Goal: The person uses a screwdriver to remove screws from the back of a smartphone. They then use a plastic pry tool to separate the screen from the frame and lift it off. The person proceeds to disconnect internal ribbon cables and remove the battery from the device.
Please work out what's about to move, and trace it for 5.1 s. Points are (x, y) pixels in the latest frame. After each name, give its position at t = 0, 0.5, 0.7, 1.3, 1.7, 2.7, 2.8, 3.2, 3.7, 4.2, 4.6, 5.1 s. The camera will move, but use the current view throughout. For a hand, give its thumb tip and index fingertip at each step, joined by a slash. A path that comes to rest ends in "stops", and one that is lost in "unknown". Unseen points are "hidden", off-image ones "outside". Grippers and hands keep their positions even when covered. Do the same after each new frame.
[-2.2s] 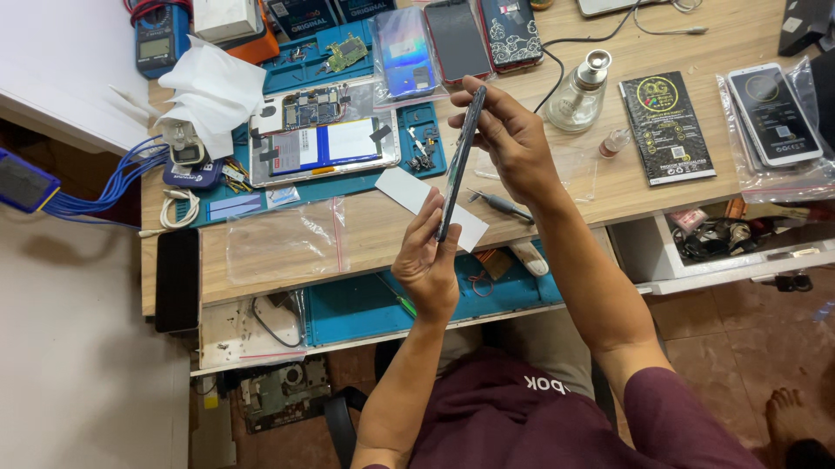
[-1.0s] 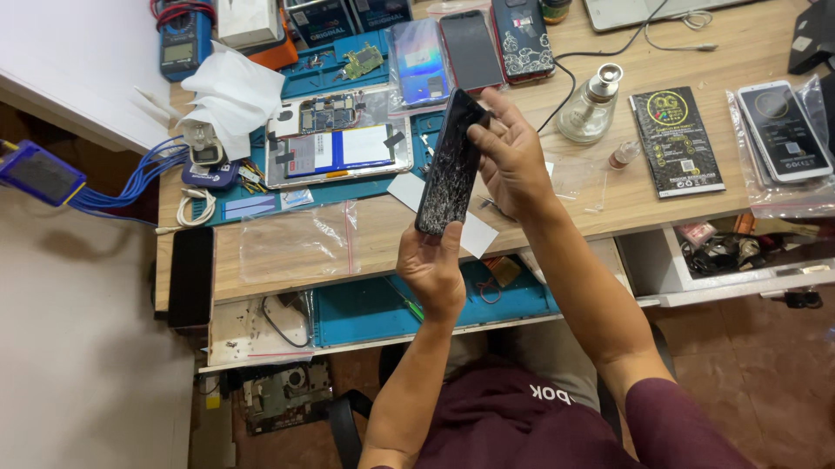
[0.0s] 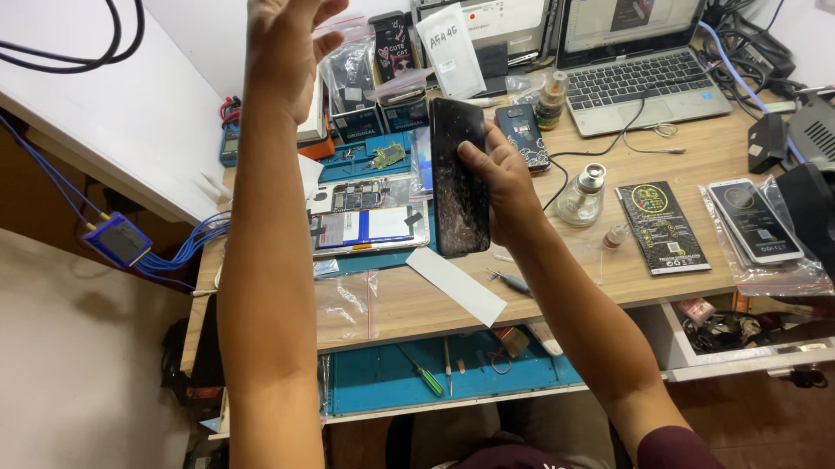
black smartphone with cracked screen: (459, 176) (448, 119) (433, 119) (431, 121) (424, 161) (424, 187) (423, 187) (420, 187) (424, 177) (424, 177) (425, 180) (418, 164)
ejector pin on a yellow string: hidden (364, 3) (359, 20) (354, 7) (357, 59) (368, 91) (369, 92) (372, 92) (369, 89) (371, 87) (377, 89) hidden
left hand: outside (392, 45)/(392, 34) (389, 53)/(394, 76) (395, 50)/(394, 46) (389, 99)/(383, 97) (394, 123)/(387, 121) (394, 123)/(388, 123) (396, 125)/(387, 122) (395, 119)/(384, 118) (400, 121)/(388, 117) (402, 119)/(388, 116) (382, 105)/(377, 106)
right hand: (463, 156)/(459, 129) (452, 95)/(427, 83) (442, 103)/(416, 87) (433, 106)/(404, 91) (421, 145)/(391, 130) (421, 166)/(408, 165) (421, 165)/(403, 158) (422, 160)/(415, 155) (427, 159)/(418, 155) (425, 156)/(420, 156) (428, 157)/(421, 156) (426, 141)/(427, 124)

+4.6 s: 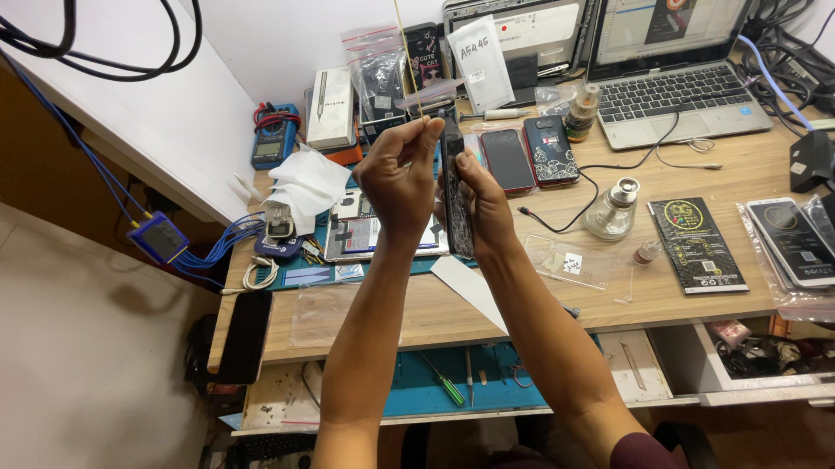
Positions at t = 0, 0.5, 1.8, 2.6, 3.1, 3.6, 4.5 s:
black smartphone with cracked screen: (457, 189) (451, 173) (516, 249) (472, 251) stops
small black SIM tray: hidden hidden hidden hidden hidden (514, 280) (597, 262)
left hand: (441, 129)/(427, 126) (421, 114)/(416, 116) (486, 277)/(482, 266) (471, 260)/(447, 233) stops
right hand: (461, 166)/(454, 165) (460, 150)/(461, 134) (539, 247)/(540, 244) (529, 278)/(521, 278) (518, 286)/(516, 291) (525, 282)/(521, 289) (614, 267)/(613, 274)

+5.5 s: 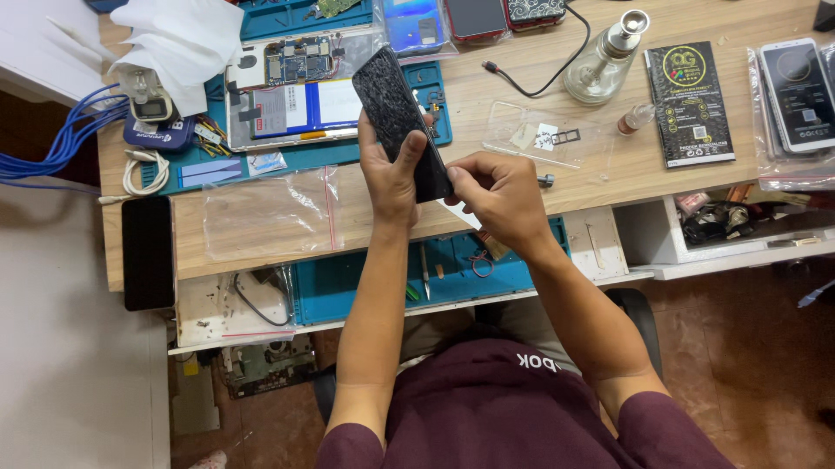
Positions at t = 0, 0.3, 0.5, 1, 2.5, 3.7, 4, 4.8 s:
black smartphone with cracked screen: (401, 124) (406, 125) (409, 126) (415, 127) (445, 141) (464, 156) stops
left hand: (423, 137)/(383, 103) (434, 139)/(374, 97) (437, 141)/(373, 97) (440, 140)/(376, 95) (470, 153)/(428, 101) (498, 175)/(430, 99) (502, 180)/(433, 102) (502, 190)/(434, 108)
right hand: (456, 180)/(443, 179) (462, 180)/(452, 178) (464, 178)/(454, 179) (468, 178)/(458, 181) (484, 125)/(475, 136) (501, 125)/(492, 125) (501, 120)/(492, 103) (508, 112)/(499, 100)

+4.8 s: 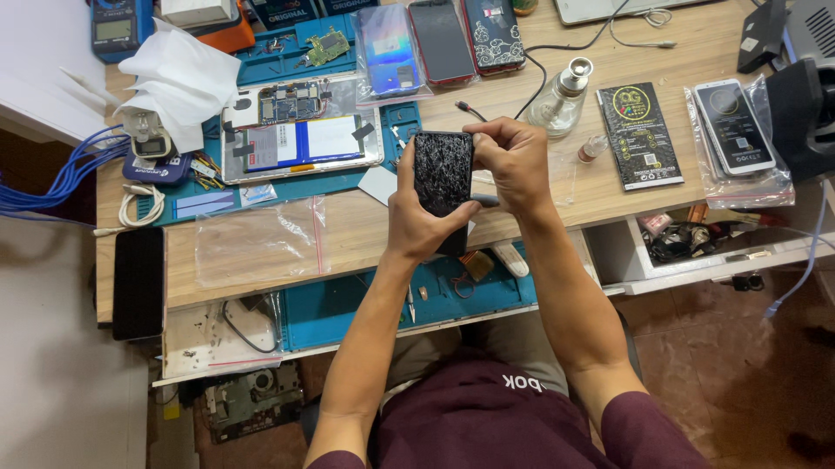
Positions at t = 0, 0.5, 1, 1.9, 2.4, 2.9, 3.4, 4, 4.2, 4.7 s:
black smartphone with cracked screen: (444, 186) (452, 189) (459, 196) (444, 191) (408, 165) (416, 169) (429, 176) (439, 186) (440, 188) (450, 192)
left hand: (475, 211)/(411, 140) (477, 226)/(423, 135) (468, 241)/(458, 152) (427, 210)/(413, 134) (388, 150)/(362, 140) (410, 150)/(381, 129) (426, 157)/(397, 129) (444, 169)/(416, 137) (447, 172)/(421, 140) (459, 175)/(433, 138)
right hand: (478, 143)/(469, 134) (492, 160)/(483, 153) (480, 168)/(471, 163) (508, 163)/(495, 148) (477, 199)/(472, 184) (465, 208)/(455, 200) (465, 197)/(459, 195) (466, 174)/(465, 182) (468, 171)/(465, 178) (480, 159)/(472, 168)

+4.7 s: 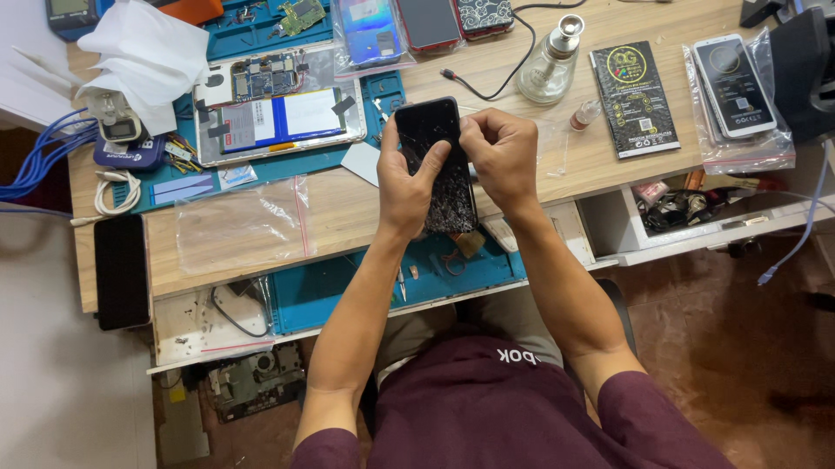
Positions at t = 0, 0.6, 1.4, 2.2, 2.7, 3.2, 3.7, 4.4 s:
black smartphone with cracked screen: (436, 165) (437, 172) (434, 168) (449, 161) (446, 172) (433, 171) (425, 135) (354, 145)
left hand: (444, 146)/(415, 107) (448, 152)/(422, 111) (470, 191)/(420, 102) (459, 196)/(459, 121) (450, 204)/(468, 135) (437, 206)/(472, 143) (456, 143)/(430, 84) (328, 137)/(356, 100)
right hand: (467, 129)/(458, 139) (471, 129)/(457, 100) (478, 129)/(468, 121) (484, 141)/(474, 126) (480, 139)/(471, 129) (482, 142)/(469, 136) (483, 142)/(463, 133) (468, 120)/(462, 119)

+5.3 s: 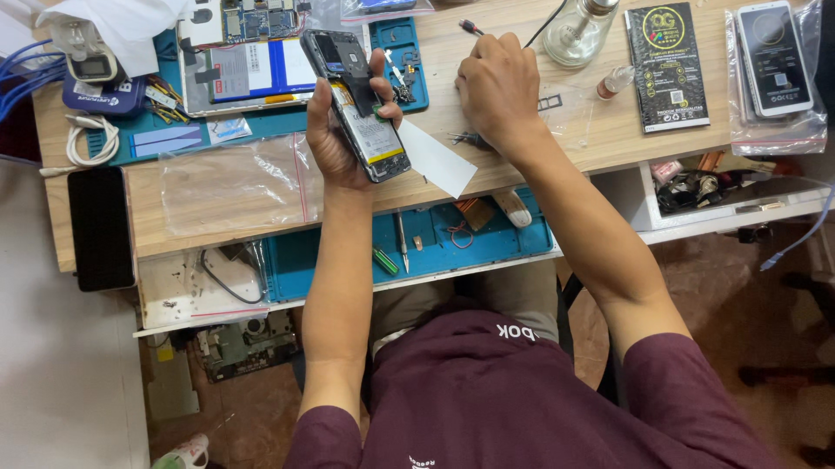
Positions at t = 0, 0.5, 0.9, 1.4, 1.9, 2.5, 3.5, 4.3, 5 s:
left hand: (324, 93)/(357, 54) (328, 93)/(358, 53) (328, 93)/(359, 56) (330, 94)/(357, 55) (331, 95)/(359, 57) (330, 95)/(360, 60) (330, 97)/(360, 62) (327, 107)/(364, 49) (328, 111)/(367, 46)
right hand: (463, 80)/(470, 83) (464, 73)/(462, 78) (467, 78)/(458, 83) (452, 92)/(462, 89) (466, 79)/(469, 77) (544, 93)/(544, 83) (481, 130)/(486, 131) (368, 198)/(405, 128) (372, 188)/(404, 117)

